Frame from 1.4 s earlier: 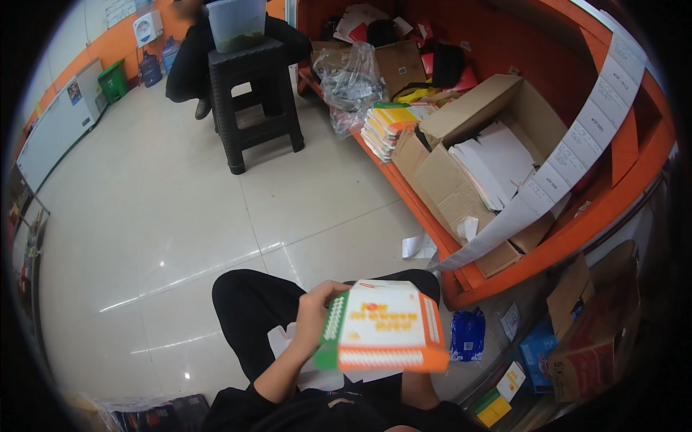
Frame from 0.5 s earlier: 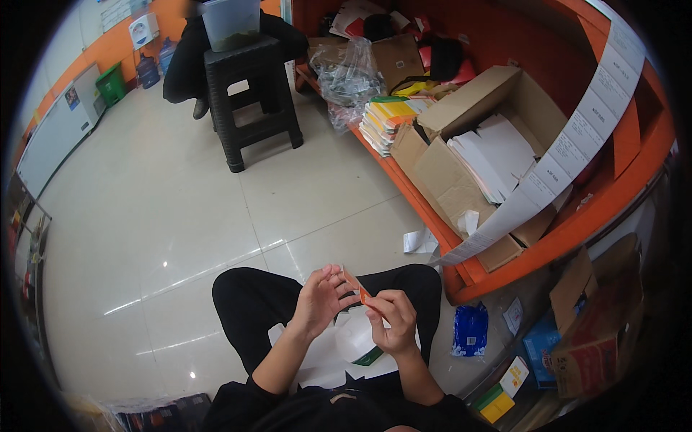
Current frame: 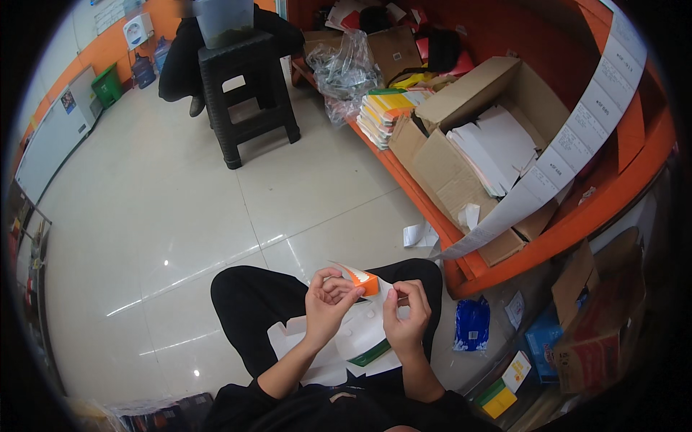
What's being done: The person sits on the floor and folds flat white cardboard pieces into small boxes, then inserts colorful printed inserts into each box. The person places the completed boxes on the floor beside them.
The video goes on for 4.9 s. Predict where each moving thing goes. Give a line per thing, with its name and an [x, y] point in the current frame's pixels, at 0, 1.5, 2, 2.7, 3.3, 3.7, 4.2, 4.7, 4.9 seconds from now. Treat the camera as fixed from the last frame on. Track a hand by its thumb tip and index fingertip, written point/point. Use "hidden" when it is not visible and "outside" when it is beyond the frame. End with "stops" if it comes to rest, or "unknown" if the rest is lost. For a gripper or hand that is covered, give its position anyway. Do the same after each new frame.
orange, green and white printed food box: [362, 315] [356, 320] [357, 319] [352, 309] [374, 329] [384, 338] [373, 324] [370, 321] [380, 319]
left hand: [358, 292]/[341, 272] [368, 301]/[367, 293] [370, 304]/[369, 296] [377, 310]/[379, 304] [359, 362]/[357, 295] [375, 382]/[383, 301] [363, 327]/[366, 284] [341, 316]/[351, 304] [354, 316]/[356, 306]
right hand: [390, 292]/[393, 287] [384, 300]/[386, 298] [379, 301]/[381, 300] [384, 310]/[388, 304] [402, 299]/[406, 291] [384, 306]/[392, 298] [365, 329]/[364, 325] [379, 309]/[392, 311] [372, 315]/[379, 312]

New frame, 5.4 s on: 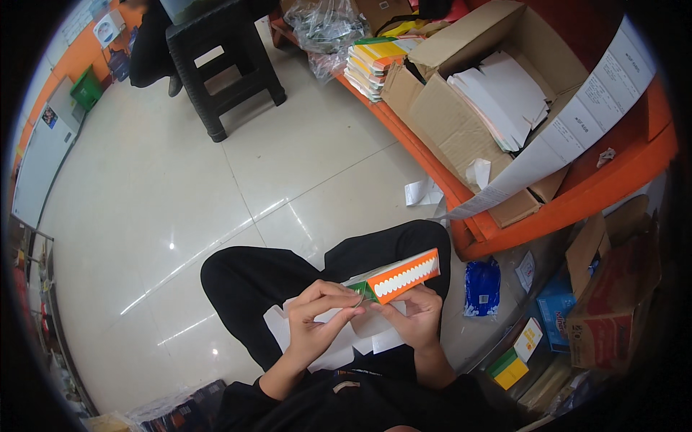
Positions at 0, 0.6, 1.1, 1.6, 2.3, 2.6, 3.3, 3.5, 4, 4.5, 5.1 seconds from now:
orange, green and white printed food box: [387, 294] [392, 303] [375, 317] [370, 325] [372, 299] [363, 293] [414, 326] [469, 342] [514, 350] [516, 349] [521, 349]
printed food box blank with white inside: [314, 343] [314, 343] [314, 343] [314, 343] [314, 343] [314, 343] [314, 343] [314, 343] [314, 343] [314, 343] [372, 326]
left hand: [360, 311]/[357, 300] [367, 315]/[363, 308] [373, 349]/[379, 278] [351, 295]/[366, 276] [350, 282]/[348, 278] [355, 282]/[323, 245] [392, 333]/[421, 314] [422, 341]/[446, 294] [383, 324]/[397, 292] [325, 326]/[324, 290] [303, 316]/[304, 315]
right hand: [374, 305]/[380, 297] [373, 313]/[378, 295] [361, 327]/[358, 318] [402, 281]/[405, 267] [409, 259]/[410, 255] [389, 271]/[387, 259] [423, 335]/[399, 309] [492, 350]/[484, 305] [511, 344]/[528, 356] [518, 344]/[530, 354] [415, 312]/[416, 309]

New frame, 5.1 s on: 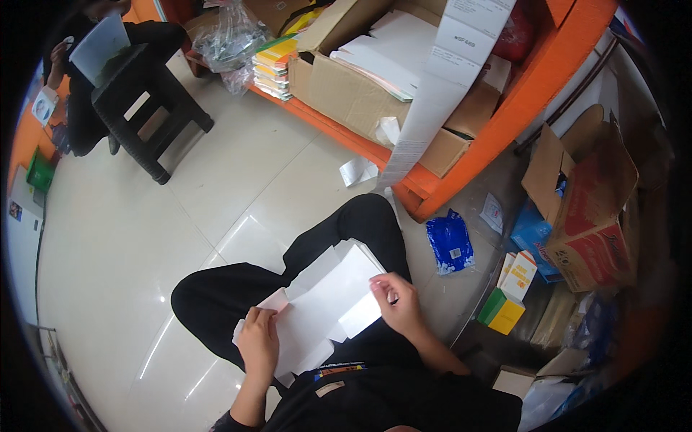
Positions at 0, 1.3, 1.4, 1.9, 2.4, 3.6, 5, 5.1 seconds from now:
printed food box blank with white inside: [314, 308] [179, 235] [180, 238] [243, 179] [252, 190] [276, 202] [282, 224] [282, 225]
left hand: [272, 318]/[272, 317] [241, 238]/[258, 232] [243, 232]/[261, 224] [308, 283]/[301, 261] [290, 269]/[289, 272] [334, 288]/[337, 291] [304, 295]/[295, 280] [304, 296]/[295, 281]
right hand: [374, 286]/[374, 282] [293, 269]/[296, 234] [297, 252]/[299, 227] [316, 218]/[320, 217] [311, 252]/[318, 242] [343, 285]/[349, 284] [328, 315]/[328, 292] [328, 314]/[328, 291]

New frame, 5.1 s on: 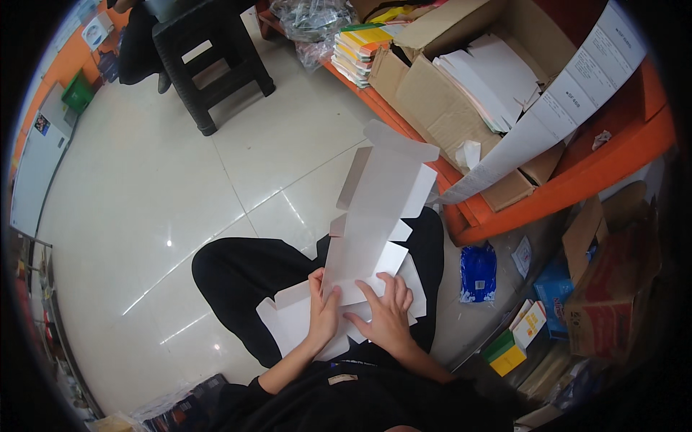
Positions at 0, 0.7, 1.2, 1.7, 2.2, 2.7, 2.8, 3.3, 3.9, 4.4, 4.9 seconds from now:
printed food box blank with white inside: [374, 221] [361, 233] [388, 240] [397, 242] [386, 235] [356, 229] [323, 251] [304, 287] [312, 292] [333, 273] [364, 280]
left hand: [336, 287]/[330, 269] [327, 289]/[329, 293] [342, 307]/[343, 294] [342, 301]/[344, 292] [349, 299]/[345, 294] [342, 289]/[324, 275] [343, 281]/[323, 264] [344, 290]/[338, 279] [350, 295]/[346, 281] [364, 294]/[365, 282] [338, 276]/[316, 263]
right hand: [355, 310]/[363, 288] [344, 315]/[344, 310] [351, 306]/[352, 301] [353, 305]/[352, 301] [358, 300]/[352, 291] [383, 284]/[382, 261] [378, 290]/[365, 263] [375, 281]/[377, 278] [368, 282]/[372, 279] [370, 291]/[376, 287] [387, 275]/[386, 282]

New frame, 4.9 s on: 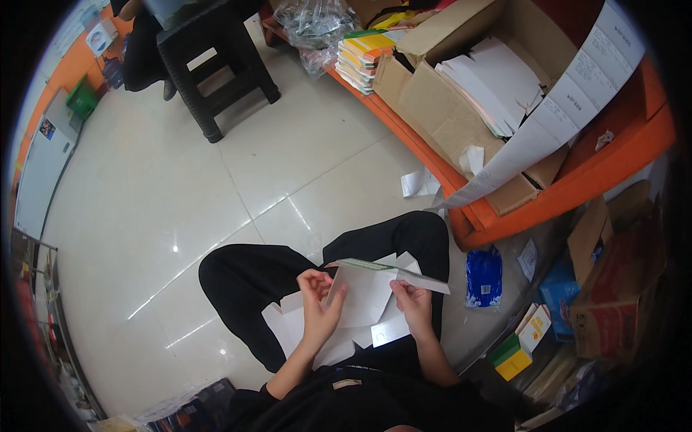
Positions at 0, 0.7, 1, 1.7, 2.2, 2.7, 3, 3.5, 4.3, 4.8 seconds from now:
printed food box blank with white inside: [370, 289] [397, 280] [398, 282] [422, 298] [418, 298] [419, 301] [422, 307] [367, 284] [334, 297] [343, 308]
left hand: [343, 287]/[321, 273] [354, 310]/[365, 297] [363, 296]/[359, 288] [360, 294]/[363, 287] [359, 294]/[363, 285] [359, 298]/[364, 289] [363, 304]/[362, 291] [341, 288]/[342, 265] [333, 293]/[318, 271] [355, 301]/[349, 293]
right hand: [393, 285]/[391, 291] [388, 287]/[387, 283] [382, 290]/[384, 279] [388, 307]/[395, 281] [383, 307]/[389, 281] [377, 309]/[385, 281] [373, 308]/[380, 280] [355, 316]/[360, 290] [363, 307]/[366, 304] [377, 291]/[379, 288]

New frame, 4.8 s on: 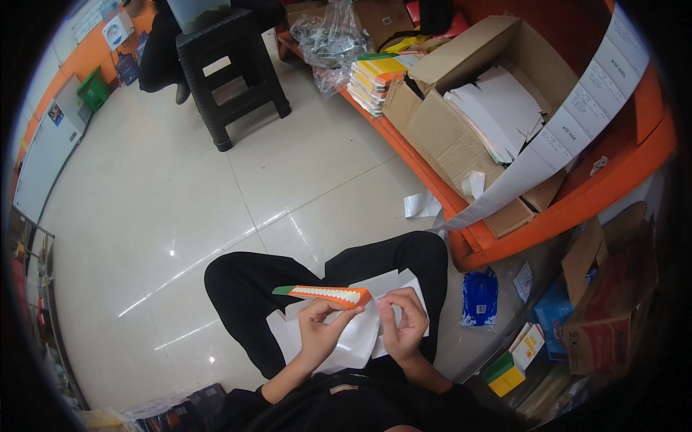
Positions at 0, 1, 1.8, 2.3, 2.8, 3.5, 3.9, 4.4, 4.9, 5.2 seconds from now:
printed food box blank with white inside: [346, 319] [353, 317] [352, 318] [368, 318] [365, 307] [372, 314] [385, 310] [385, 318] [387, 324] [386, 327]
left hand: [358, 312]/[352, 304] [361, 308]/[358, 306] [367, 311]/[365, 306] [366, 395]/[389, 369] [355, 316]/[361, 273] [347, 318]/[355, 304] [361, 319]/[361, 307] [357, 322]/[356, 315] [361, 328]/[360, 322] [365, 344]/[364, 333]
right hand: [380, 303]/[382, 301] [381, 303]/[385, 302] [377, 308]/[382, 307] [405, 291]/[407, 286] [385, 311]/[389, 298] [382, 309]/[391, 308] [374, 314]/[383, 314] [369, 325]/[372, 314] [372, 330]/[376, 316] [374, 337]/[376, 318]

